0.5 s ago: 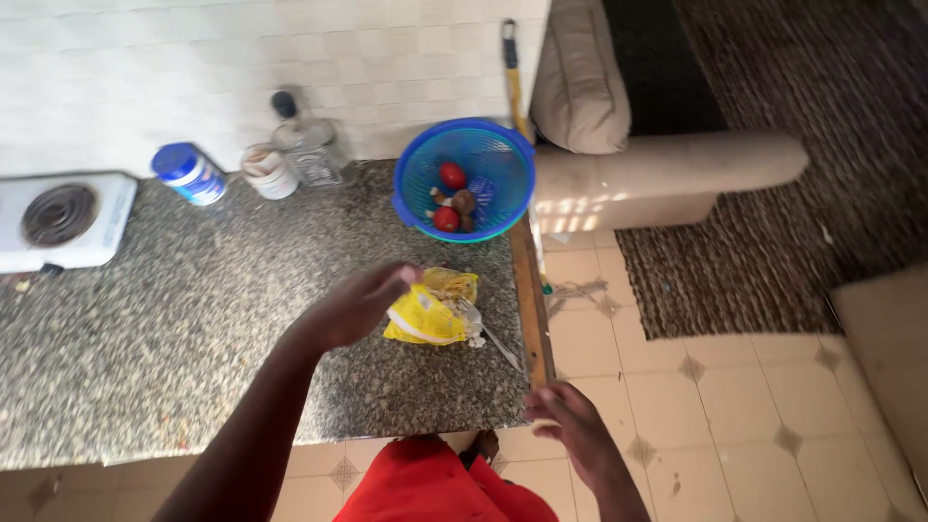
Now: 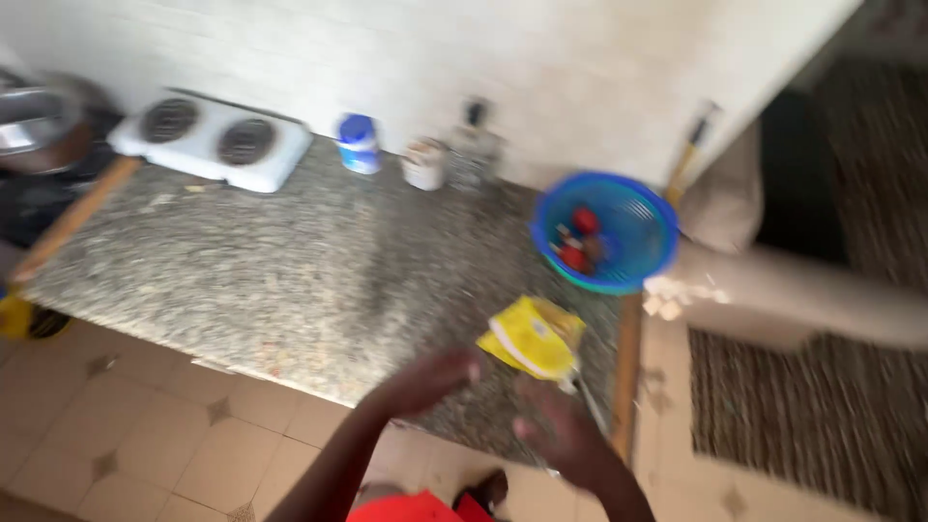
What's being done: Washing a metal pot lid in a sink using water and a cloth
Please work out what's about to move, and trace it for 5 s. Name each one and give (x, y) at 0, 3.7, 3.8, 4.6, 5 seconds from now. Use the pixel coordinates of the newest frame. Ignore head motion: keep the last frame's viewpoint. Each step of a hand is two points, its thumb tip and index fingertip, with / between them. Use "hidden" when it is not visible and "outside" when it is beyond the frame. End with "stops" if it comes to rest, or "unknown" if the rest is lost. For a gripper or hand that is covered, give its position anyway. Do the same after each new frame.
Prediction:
right hand: (524, 428)/(522, 397) outside outside outside outside

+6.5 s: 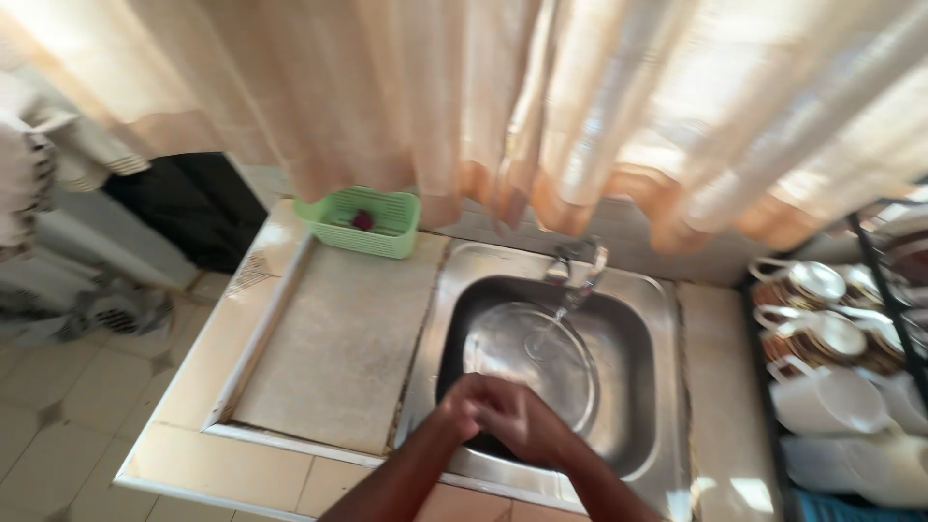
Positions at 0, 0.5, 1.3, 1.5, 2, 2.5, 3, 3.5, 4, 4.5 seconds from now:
magenta dishcloth: (361, 220) (435, 275) (558, 367) (573, 357) (560, 359) (557, 358) (535, 339) (537, 332) (550, 340) (540, 329)
left hand: (490, 378)/(500, 380) (485, 371)/(480, 373) (484, 375)/(480, 369) (492, 372)/(485, 361) (498, 363)/(494, 348) (480, 358)/(469, 355) (482, 363)/(468, 358) (480, 367)/(469, 361) (501, 354)/(483, 340) (438, 297)/(474, 293)
right hand: (471, 404)/(462, 405) (358, 222)/(361, 231) (559, 348)/(556, 358) (582, 333)/(576, 344) (557, 344)/(562, 342) (533, 384)/(524, 375) (529, 338)/(535, 341) (528, 330)/(528, 330) (550, 339)/(548, 330) (542, 324)/(548, 326)

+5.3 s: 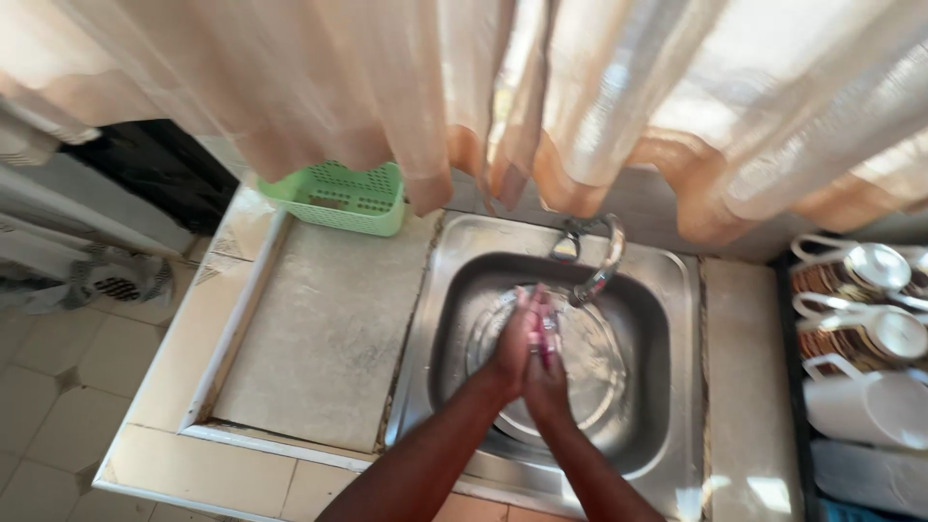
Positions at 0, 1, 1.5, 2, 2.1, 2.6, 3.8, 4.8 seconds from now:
magenta dishcloth: (542, 334) (563, 333) (559, 334) (554, 329) (555, 327) (568, 323) (546, 329) (565, 329)
gray-brown soap bar: hidden hidden hidden hidden hidden (535, 321) (520, 303) (399, 220)
left hand: (521, 288)/(552, 294) (343, 191)/(326, 168) (379, 178)/(366, 150) (388, 183)/(374, 147) (390, 187)/(377, 149) (551, 318)/(534, 296) (513, 291)/(519, 290) (399, 202)/(395, 195)
right hand: (534, 333)/(531, 336) (577, 317)/(554, 308) (572, 322)/(548, 313) (568, 316)/(542, 306) (570, 313)/(544, 303) (567, 318)/(554, 307) (569, 320)/(548, 316) (559, 326)/(554, 318)

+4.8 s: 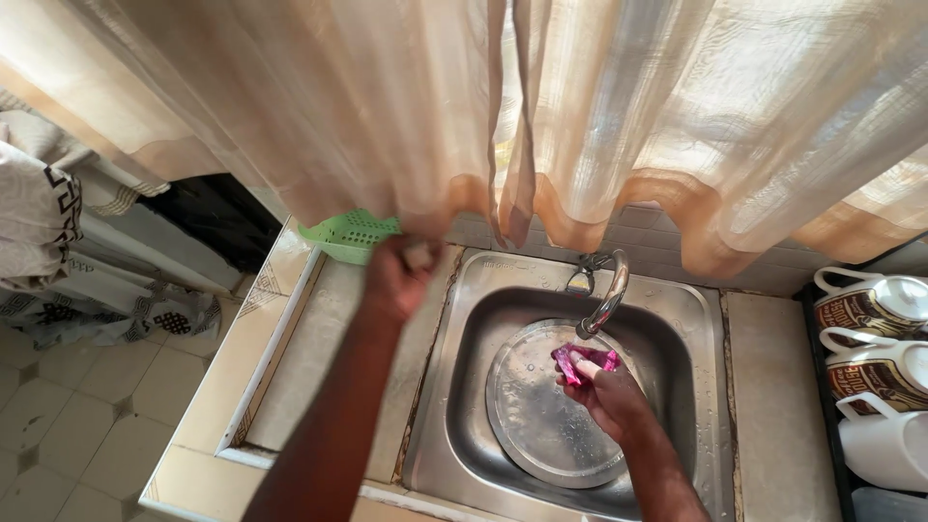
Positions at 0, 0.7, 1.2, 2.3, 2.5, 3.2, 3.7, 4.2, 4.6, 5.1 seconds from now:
round metal pot lid: (566, 402) (566, 402) (566, 402) (564, 400) (561, 408) (507, 402) (493, 391) stops
magenta dishcloth: (580, 362) (580, 370) (575, 360) (630, 387) (527, 368) (461, 354) (507, 325) (442, 378) (459, 381) (458, 404)
gray-brown soap bar: (418, 257) (369, 240) (383, 239) stops
left hand: (417, 241)/(413, 234) (353, 243)/(358, 238) (484, 337)/(484, 334) (510, 365)/(511, 356) (505, 377)/(505, 365) (453, 399)/(440, 364) (451, 399)/(439, 356) (436, 404)/(432, 359) (447, 409)/(439, 369) (449, 409)/(438, 380)
right hand: (573, 359)/(569, 351) (580, 369)/(574, 357) (589, 353)/(586, 347) (639, 383)/(626, 369) (538, 368)/(538, 365) (471, 356)/(463, 352) (500, 325)/(487, 317) (463, 381)/(447, 376) (471, 378)/(468, 378) (465, 400)/(464, 380)

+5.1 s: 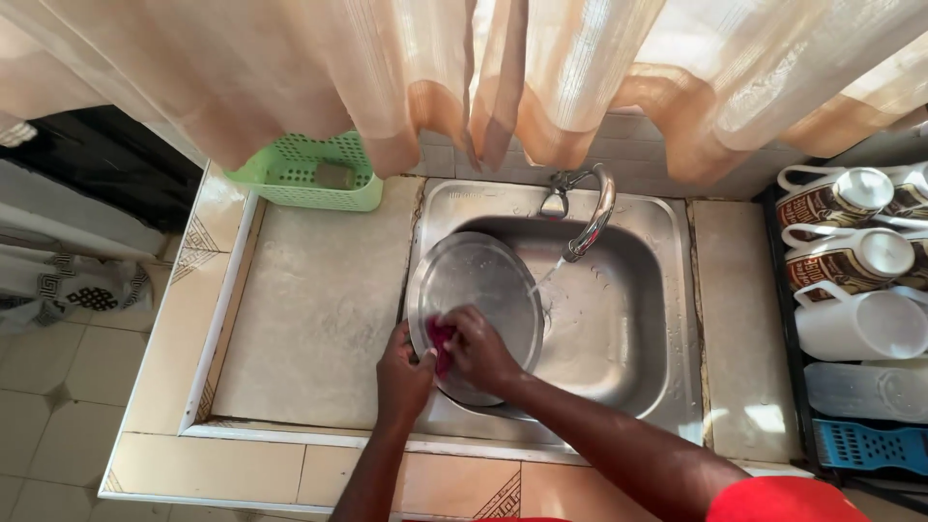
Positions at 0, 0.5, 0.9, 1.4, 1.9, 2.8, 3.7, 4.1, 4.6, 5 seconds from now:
round metal pot lid: (476, 319) (471, 322) (467, 322) (470, 318) (478, 332) (486, 343) (483, 321) (480, 324) (485, 324) (481, 317)
magenta dishcloth: (439, 342) (503, 305) (503, 305) (503, 305) (503, 305) (561, 319) (527, 359) (450, 373) (479, 379) (506, 354)
right hand: (446, 337)/(443, 318) (541, 219)/(561, 224) (563, 210)/(541, 211) (554, 204)/(537, 208) (554, 207)/(532, 210) (548, 274)/(548, 272) (524, 360)/(527, 358) (462, 384)/(461, 375) (489, 387)/(485, 379) (504, 359)/(500, 359)

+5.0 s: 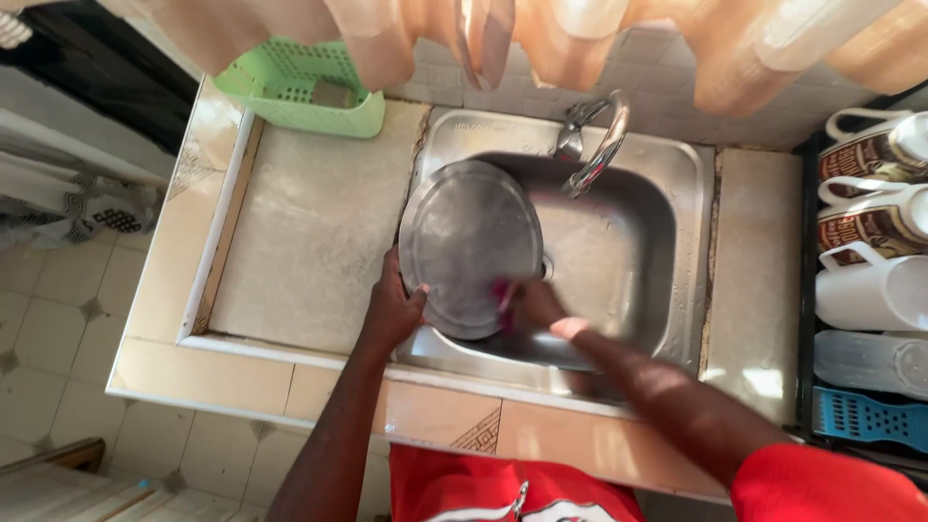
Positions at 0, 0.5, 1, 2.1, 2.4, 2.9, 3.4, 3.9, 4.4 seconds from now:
round metal pot lid: (471, 249) (471, 254) (468, 259) (471, 263) (480, 260) (500, 267) (520, 331) (533, 262) (490, 264)
magenta dishcloth: (505, 297) (409, 234) (464, 216) (486, 196) (410, 278) (540, 319) (700, 312) (508, 308) (543, 239)
left hand: (422, 285)/(406, 246) (420, 295)/(406, 247) (420, 292)/(405, 252) (426, 295)/(412, 251) (417, 302)/(419, 262) (445, 283)/(444, 252) (460, 290)/(470, 293) (478, 289)/(459, 258) (442, 286)/(437, 262)
right hand: (502, 302)/(499, 302) (422, 245)/(421, 241) (460, 227)/(458, 211) (480, 195)/(477, 190) (420, 289)/(414, 281) (540, 320)/(536, 313) (712, 310)/(704, 295) (511, 315)/(504, 301) (546, 249)/(537, 233)

